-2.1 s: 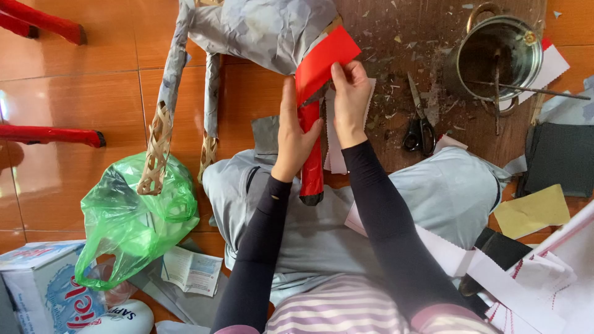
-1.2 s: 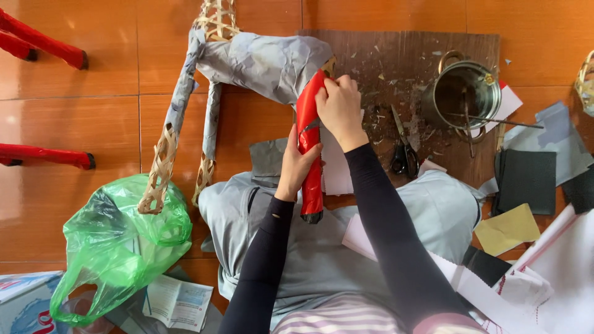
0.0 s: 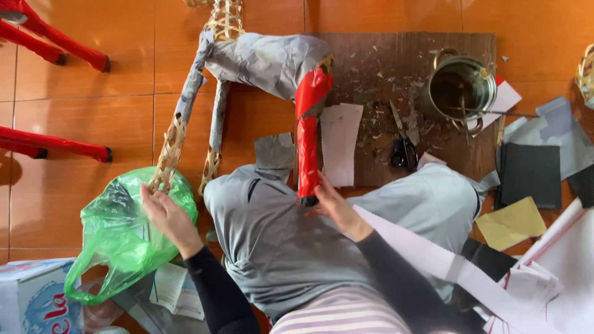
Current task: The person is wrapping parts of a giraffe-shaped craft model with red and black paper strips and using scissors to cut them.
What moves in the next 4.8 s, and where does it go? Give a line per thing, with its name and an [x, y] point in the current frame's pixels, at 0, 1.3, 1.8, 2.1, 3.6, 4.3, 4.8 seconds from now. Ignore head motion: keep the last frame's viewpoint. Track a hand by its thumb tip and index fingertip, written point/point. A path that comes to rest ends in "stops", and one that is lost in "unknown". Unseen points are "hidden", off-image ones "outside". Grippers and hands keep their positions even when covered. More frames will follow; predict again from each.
giraffe-shaped bamboo and paper model: [262, 70] [266, 108] stops
black paper sheet: [484, 262] [484, 262] [512, 279] [520, 242] [338, 183] [341, 185] [344, 174]
yellow paper sheet: [510, 224] [528, 229] [527, 203] stops
left hand: [156, 190]/[135, 185] [268, 191]/[262, 181] [271, 193]/[255, 193] [284, 190]/[278, 191] [307, 182]/[319, 177] [302, 177]/[318, 176] [297, 173]/[316, 171]
right hand: [319, 182]/[310, 168] [492, 236]/[494, 239] [464, 256]/[474, 259] [508, 245]/[514, 248] [376, 179]/[376, 183] [376, 178]/[377, 175] [390, 179]/[392, 171]

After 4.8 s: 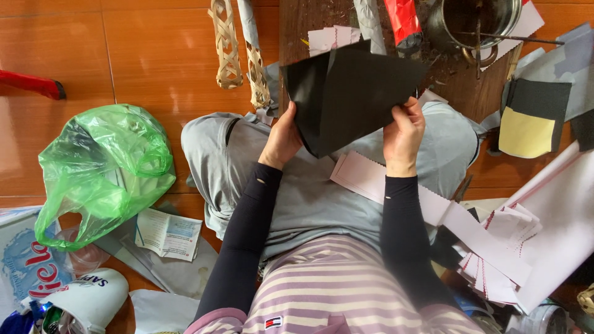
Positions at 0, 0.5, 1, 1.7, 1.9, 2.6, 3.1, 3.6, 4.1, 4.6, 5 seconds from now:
black paper sheet: [345, 97] [337, 107] [332, 125] [323, 96] [318, 91] [320, 82] [326, 81] [328, 78] [327, 78] [327, 79] [345, 90]
gold-handled scissors: hidden hidden [512, 192] [462, 185] [474, 172] [509, 184] [376, 182] [376, 178] [377, 177] [378, 176] [388, 173]
left hand: [290, 103]/[312, 101] [292, 110]/[314, 111] [300, 114]/[311, 71] [300, 114]/[302, 108] [301, 112]/[301, 108] [302, 107]/[305, 104] [306, 107]/[310, 104] [307, 107]/[311, 103] [307, 107]/[309, 104] [306, 106]/[309, 104] [315, 112]/[316, 108]
right hand: [396, 107]/[398, 97] [373, 108]/[380, 88] [368, 128]/[370, 119] [452, 187]/[461, 192] [469, 167]/[481, 168] [493, 185]/[515, 170] [393, 210]/[363, 174] [391, 203]/[368, 168] [390, 202]/[367, 168] [395, 199]/[368, 167] [425, 186]/[373, 165]

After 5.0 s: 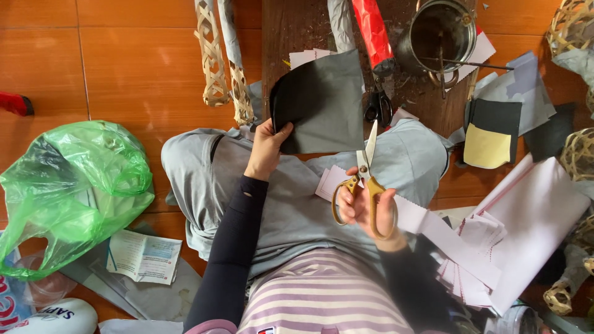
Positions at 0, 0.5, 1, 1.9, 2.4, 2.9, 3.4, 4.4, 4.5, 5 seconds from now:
black paper sheet: [318, 104] [315, 105] [322, 116] [302, 146] [303, 147] [312, 158] [292, 149] [325, 138] [324, 139] [315, 156]
gold-handled scissors: [365, 178] [361, 180] [361, 177] [336, 191] [332, 187] [331, 181] [450, 194] [438, 213] stops
left hand: [290, 124]/[292, 121] [285, 121]/[286, 122] [288, 127]/[289, 127] [296, 142]/[294, 138] [299, 143]/[298, 143] [311, 158]/[304, 155] [272, 120]/[279, 106] [302, 146]/[310, 138] [301, 145]/[310, 136] [295, 164]/[302, 150]
right hand: [398, 191]/[349, 173] [393, 192]/[345, 179] [396, 184]/[343, 177] [338, 207]/[329, 199] [348, 203]/[329, 202] [345, 189]/[320, 188] [445, 194]/[453, 188] [394, 205]/[399, 174] [399, 275]/[371, 267] [381, 160]/[380, 155]

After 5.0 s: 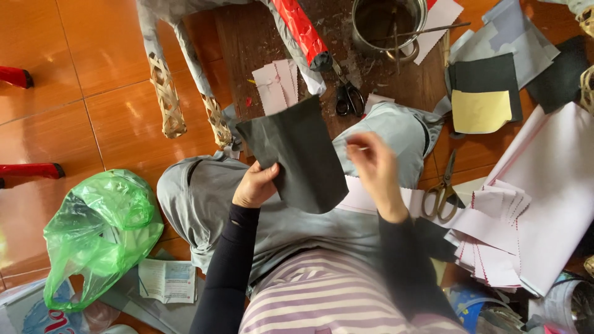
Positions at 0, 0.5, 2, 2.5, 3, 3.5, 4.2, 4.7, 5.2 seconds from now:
giraffe-shaped bamboo and paper model: [195, 7] [195, 7] [193, 1] outside outside [173, 6] [181, 27] [194, 29] [197, 21]
black paper sheet: [295, 155] [322, 139] [275, 130] [261, 125] [233, 135] [211, 126] [235, 153] [238, 143] [220, 145]
left hand: [276, 167]/[282, 152] [286, 157]/[294, 151] [238, 134]/[245, 125] [234, 137]/[227, 124] [214, 140]/[234, 127] [225, 129]/[223, 121] [223, 125]/[219, 115] [228, 124]/[213, 110] [217, 119]/[227, 116]
right hand: [349, 147]/[348, 142] [360, 138]/[360, 147] [312, 116]/[305, 107] [292, 121]/[288, 104] [267, 150]/[243, 133] [220, 108]/[230, 106] [225, 128]/[225, 127] [250, 163]/[249, 157] [229, 132]/[225, 117]

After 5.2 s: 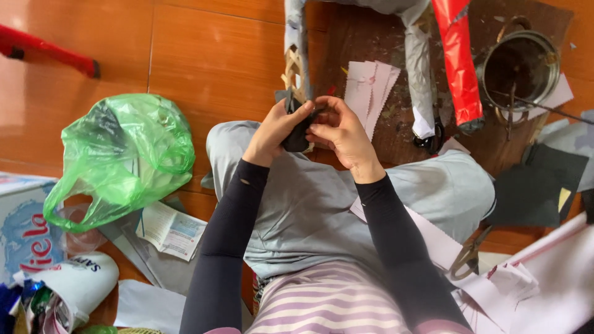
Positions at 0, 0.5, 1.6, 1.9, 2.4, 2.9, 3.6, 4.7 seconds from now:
giraffe-shaped bamboo and paper model: [376, 7] [331, 40] outside outside outside outside outside [367, 3]
black paper sheet: [297, 128] [305, 130] [301, 132] [301, 134] [307, 133] [306, 127] hidden [298, 143]
long red paper strip with white back: hidden hidden [528, 149] [509, 175] [479, 136] [528, 108] [388, 107] [391, 96]
long red paper strip with white back: hidden hidden [528, 207] [490, 210] [463, 154] stops
left hand: [308, 102]/[314, 101] [311, 105]/[311, 96] [300, 115]/[301, 99] [301, 117]/[303, 100] [308, 115]/[309, 102] [307, 98]/[305, 91] [266, 132]/[290, 122] [284, 125]/[271, 111]
right hand: [314, 120]/[316, 104] [332, 147]/[334, 120] [539, 111]/[546, 109] [524, 154]/[527, 145] [507, 68]/[508, 62] outside [305, 137]/[286, 116] [329, 121]/[332, 113]

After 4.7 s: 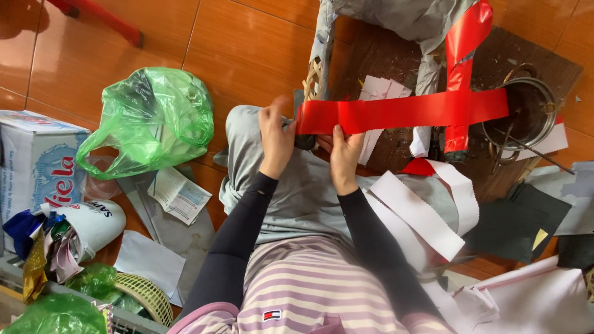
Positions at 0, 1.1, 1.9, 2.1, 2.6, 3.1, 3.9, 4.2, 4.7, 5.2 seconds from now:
giraffe-shaped bamboo and paper model: [399, 19] [407, 17] [420, 20] [417, 22] [419, 25] [423, 21] [430, 14] [426, 12] [427, 15] [429, 20]
black paper sheet: [304, 141] [314, 149] [307, 143] stops
long red paper strip with white back: [404, 112] [392, 113] [381, 55] [349, 80] [337, 89] [322, 76] [320, 63] [319, 68] [321, 12] [349, 77]
left hand: [294, 120]/[284, 104] [314, 120]/[313, 106] [369, 108]/[378, 72] [331, 104]/[310, 74] [326, 110]/[309, 80] [339, 117]/[317, 75] [306, 103]/[304, 120] [314, 95]/[312, 98] [326, 34]/[326, 19] [329, 90]/[318, 71]
right hand: [339, 125]/[343, 117] [311, 111]/[308, 108] [331, 107]/[341, 99] [340, 105]/[332, 111] [343, 120]/[335, 125] [329, 75]/[313, 79] [326, 68]/[308, 70] [326, 70]/[313, 65] [307, 94]/[317, 79] [342, 85]/[335, 102]

